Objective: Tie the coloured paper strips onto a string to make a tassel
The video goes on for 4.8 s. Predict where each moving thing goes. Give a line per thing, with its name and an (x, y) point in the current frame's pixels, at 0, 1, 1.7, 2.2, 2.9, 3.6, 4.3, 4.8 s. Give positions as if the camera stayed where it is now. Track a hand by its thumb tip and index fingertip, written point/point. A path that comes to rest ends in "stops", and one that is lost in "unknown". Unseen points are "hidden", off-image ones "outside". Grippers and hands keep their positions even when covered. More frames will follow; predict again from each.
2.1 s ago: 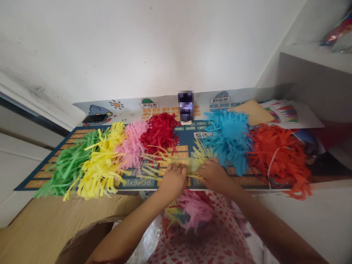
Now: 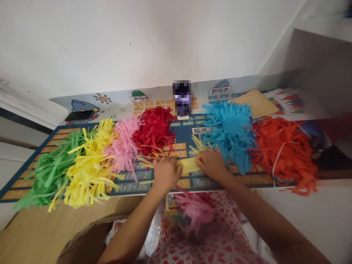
left hand: (179, 164)/(176, 167) (185, 175)/(184, 173) (175, 166)/(175, 166) (176, 162)/(173, 166) (180, 166)/(182, 166) (176, 164)/(178, 165) (176, 166)/(179, 166) (175, 161)/(173, 164)
right hand: (197, 158)/(199, 162) (200, 172)/(196, 171) (196, 164)/(198, 162) (196, 157)/(200, 160) (197, 160)/(196, 162) (199, 159)/(199, 159) (198, 160)/(198, 164) (198, 158)/(201, 159)

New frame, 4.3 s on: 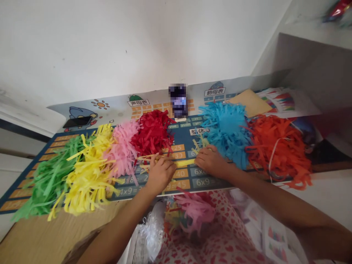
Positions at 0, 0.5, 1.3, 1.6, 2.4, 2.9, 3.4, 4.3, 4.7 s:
yellow fringed paper strip: (185, 162) (186, 162) (186, 161) (190, 159) (187, 163) (188, 162) (190, 161) (194, 202) (188, 204)
left hand: (175, 167)/(179, 168) (175, 162)/(173, 165) (180, 165)/(181, 164) (188, 165)/(187, 163) (176, 165)/(177, 168) (175, 164)/(175, 165) (187, 165)/(187, 164) (184, 185)/(188, 183) (182, 183)/(186, 182)
right hand: (197, 160)/(198, 165) (197, 159)/(200, 160) (194, 160)/(196, 163) (194, 159)/(196, 161) (198, 159)/(200, 160) (198, 159)/(199, 159) (194, 160)/(196, 162) (185, 188)/(190, 187) (184, 181)/(185, 176)

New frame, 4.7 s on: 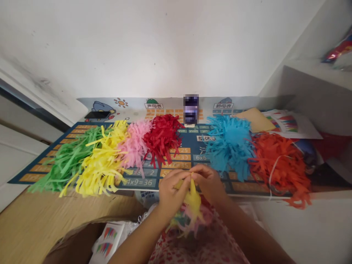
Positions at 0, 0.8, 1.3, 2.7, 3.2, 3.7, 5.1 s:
yellow fringed paper strip: (192, 195) (191, 190) (171, 187) (186, 186) (186, 179) (192, 179) (186, 195)
left hand: (189, 175)/(192, 176) (193, 178)/(192, 178) (166, 162)/(165, 169) (190, 170)/(194, 172) (193, 174)/(195, 176) (195, 179)/(195, 178) (192, 174)/(191, 175)
right hand: (190, 176)/(191, 172) (199, 177)/(200, 179) (217, 146)/(217, 146) (199, 171)/(198, 171) (200, 174)/(201, 170) (201, 177)/(199, 176) (197, 173)/(196, 175)

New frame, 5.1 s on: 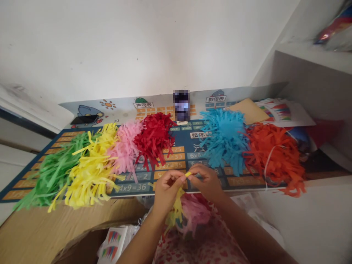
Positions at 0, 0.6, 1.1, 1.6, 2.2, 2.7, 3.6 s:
yellow fringed paper strip: (178, 199) (190, 190) (180, 195) (177, 193) (177, 199) (177, 196) (178, 204)
white string: (269, 158) (269, 158) (265, 154) (249, 160) (223, 168) (222, 170) (227, 178)
left hand: (184, 177)/(183, 177) (190, 174)/(189, 173) (184, 180)/(183, 178) (181, 176)/(180, 177) (176, 176)/(173, 176) (176, 175)/(173, 176) (180, 179)/(171, 169)
right hand: (189, 174)/(188, 177) (195, 171)/(193, 173) (281, 97)/(280, 100) unknown

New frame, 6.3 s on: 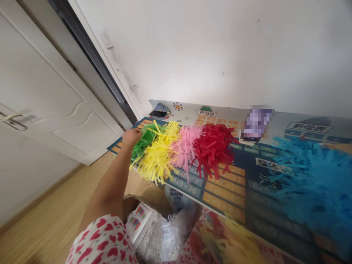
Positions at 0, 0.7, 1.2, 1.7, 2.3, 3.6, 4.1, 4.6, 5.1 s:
green fringed paper strip: (144, 139) (144, 138) (145, 139) (147, 137) (146, 139) (153, 142) (146, 135) (84, 82) (159, 146)
left hand: (142, 133)/(141, 134) (144, 133)/(143, 133) (149, 136)/(147, 138) (156, 146)/(149, 146) (159, 146)/(152, 146) (158, 142)/(153, 143) (140, 130)/(139, 132) (72, 57)/(64, 57) (168, 131)/(159, 135)

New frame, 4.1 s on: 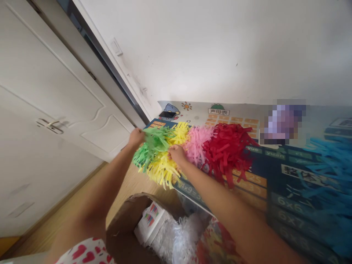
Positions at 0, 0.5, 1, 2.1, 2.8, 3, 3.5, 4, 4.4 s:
green fringed paper strip: (154, 138) (91, 91) (163, 151) (246, 169) (276, 210) (263, 206) (273, 210) (267, 203) (268, 203)
left hand: (147, 133)/(147, 135) (77, 69)/(73, 69) (173, 135)/(164, 138) (248, 180)/(246, 171) (277, 236)/(284, 233) (270, 237)/(279, 233) (255, 209)/(254, 211) (252, 191)/(245, 186) (253, 191)/(246, 185)
right hand: (168, 150)/(169, 150) (168, 148)/(167, 145) (224, 117)/(220, 116) (230, 196)/(226, 189) outside/(300, 241) (292, 218)/(293, 201) (290, 223)/(289, 229) (287, 208)/(291, 213) (288, 208)/(293, 211)

